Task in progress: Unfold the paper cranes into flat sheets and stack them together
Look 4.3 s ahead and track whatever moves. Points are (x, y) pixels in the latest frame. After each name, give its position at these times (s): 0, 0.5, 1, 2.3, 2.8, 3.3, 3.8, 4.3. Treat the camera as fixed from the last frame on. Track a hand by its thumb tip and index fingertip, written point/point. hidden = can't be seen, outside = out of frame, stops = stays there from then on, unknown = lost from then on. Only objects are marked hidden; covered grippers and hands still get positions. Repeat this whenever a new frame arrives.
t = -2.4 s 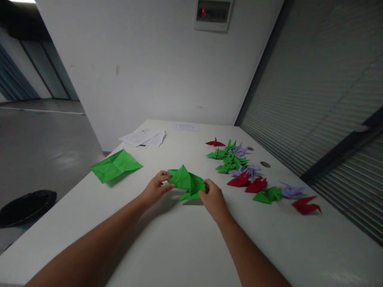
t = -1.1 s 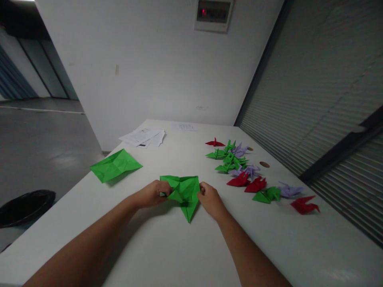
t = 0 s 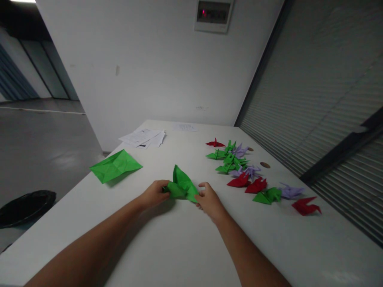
green origami paper: (182, 187) (181, 190) (182, 191) (160, 163) (131, 164) stops
green origami paper: (226, 168) (226, 168) (226, 168) (226, 168) (226, 168) (224, 166) (180, 180) (182, 192)
left hand: (167, 196)/(173, 194) (163, 200)/(167, 205) (173, 207)/(176, 200) (143, 165)/(144, 163) (135, 164)/(136, 161) (154, 175)/(156, 176) (178, 197)/(180, 177) (180, 198)/(182, 194)
right hand: (193, 195)/(197, 188) (201, 197)/(200, 190) (203, 198)/(195, 182) (219, 179)/(224, 169) (224, 173)/(227, 165) (222, 169)/(222, 162) (190, 185)/(187, 178) (182, 189)/(184, 192)

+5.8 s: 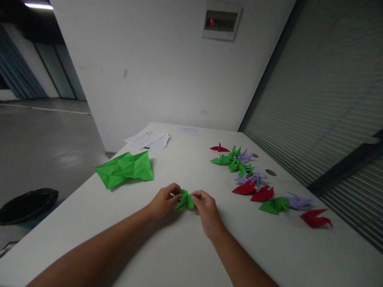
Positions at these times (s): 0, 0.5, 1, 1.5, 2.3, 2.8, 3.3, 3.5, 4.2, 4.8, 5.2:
left hand: (181, 197)/(181, 196) (183, 196)/(180, 200) (186, 202)/(178, 202) (184, 200)/(180, 199) (175, 192)/(177, 195) (183, 203)/(190, 203) (185, 206)/(188, 199) (185, 205)/(189, 197) (187, 203)/(182, 192) (185, 201)/(183, 193) (183, 194)/(178, 195)
right hand: (190, 196)/(190, 196) (191, 195)/(191, 193) (194, 192)/(196, 195) (193, 193)/(195, 195) (192, 197)/(194, 197) (189, 204)/(191, 196) (186, 208)/(189, 193) (184, 210)/(188, 195) (188, 207)/(189, 196) (186, 203)/(189, 191) (189, 200)/(191, 200)

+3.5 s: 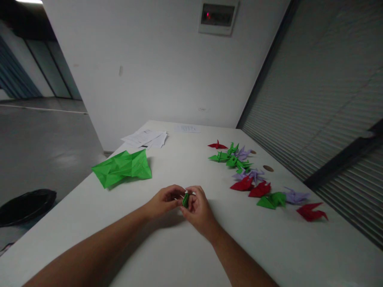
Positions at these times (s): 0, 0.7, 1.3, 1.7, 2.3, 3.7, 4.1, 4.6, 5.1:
left hand: (183, 203)/(186, 195) (185, 200)/(180, 189) (183, 198)/(180, 191) (180, 191)/(176, 193) (180, 207)/(180, 195) (177, 205)/(183, 192) (179, 197)/(178, 194) (178, 199)/(178, 197) (182, 210)/(187, 195)
right hand: (182, 207)/(186, 192) (185, 205)/(187, 193) (183, 200)/(186, 189) (187, 197)/(189, 198) stops

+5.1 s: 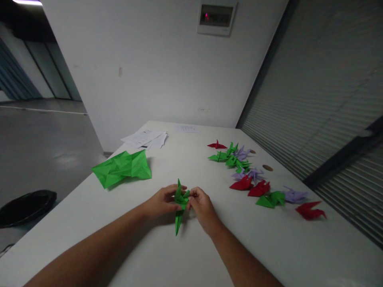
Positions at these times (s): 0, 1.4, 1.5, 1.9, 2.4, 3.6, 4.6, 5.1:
left hand: (182, 209)/(187, 195) (183, 201)/(183, 188) (183, 202)/(184, 193) (183, 200)/(178, 199) (181, 201)/(178, 187) (180, 203)/(177, 195) (180, 193)/(179, 187) (185, 206)/(185, 194)
right hand: (188, 197)/(190, 197) (184, 200)/(185, 194) (184, 202)/(184, 197) (187, 205)/(186, 204) (185, 199)/(190, 193) (182, 199)/(187, 200) (187, 195)/(190, 190) (184, 201)/(187, 193)

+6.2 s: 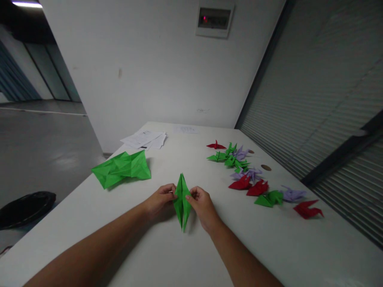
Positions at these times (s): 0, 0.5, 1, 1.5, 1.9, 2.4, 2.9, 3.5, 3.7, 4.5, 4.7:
green origami paper: (183, 201) (182, 199) (183, 198) (182, 199) (186, 201) (182, 202) (183, 199) (180, 195) (181, 193) (180, 185) (181, 185)
left hand: (180, 197)/(174, 197) (181, 194)/(174, 195) (182, 196)/(175, 197) (182, 198)/(177, 199) (180, 199)/(175, 199) (182, 205)/(181, 192) (176, 197)/(179, 193) (168, 192)/(174, 195) (170, 194)/(175, 196) (173, 195)/(176, 196) (174, 192)/(176, 195)
right hand: (185, 196)/(189, 197) (185, 206)/(187, 188) (189, 203)/(186, 192) (187, 204)/(182, 202) (193, 199)/(188, 198) (190, 197)/(187, 200) (192, 198)/(190, 202) (193, 195)/(191, 197) (193, 190)/(195, 190) (190, 192)/(192, 196) (192, 188)/(195, 194)

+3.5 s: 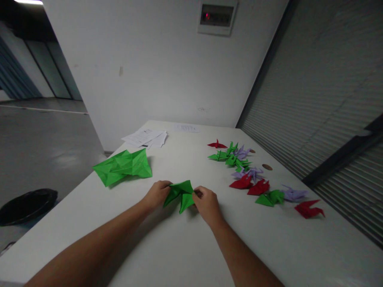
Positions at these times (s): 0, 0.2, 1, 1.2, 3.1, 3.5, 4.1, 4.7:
green origami paper: (181, 194) (182, 191) (181, 184) (182, 183) (181, 179) (180, 180) (189, 184) (180, 181)
left hand: (169, 190)/(175, 193) (171, 192)/(175, 194) (173, 193)/(177, 194) (175, 191)/(177, 193) (180, 191)/(178, 183) (180, 194)/(176, 184) (181, 197)/(179, 185) (168, 178)/(167, 177)
right hand: (193, 194)/(192, 195) (193, 188)/(196, 189) (191, 190)/(193, 194) (193, 187)/(196, 192) (191, 193)/(191, 196) (187, 195)/(186, 195) (196, 190)/(193, 192) (192, 193)/(194, 197)

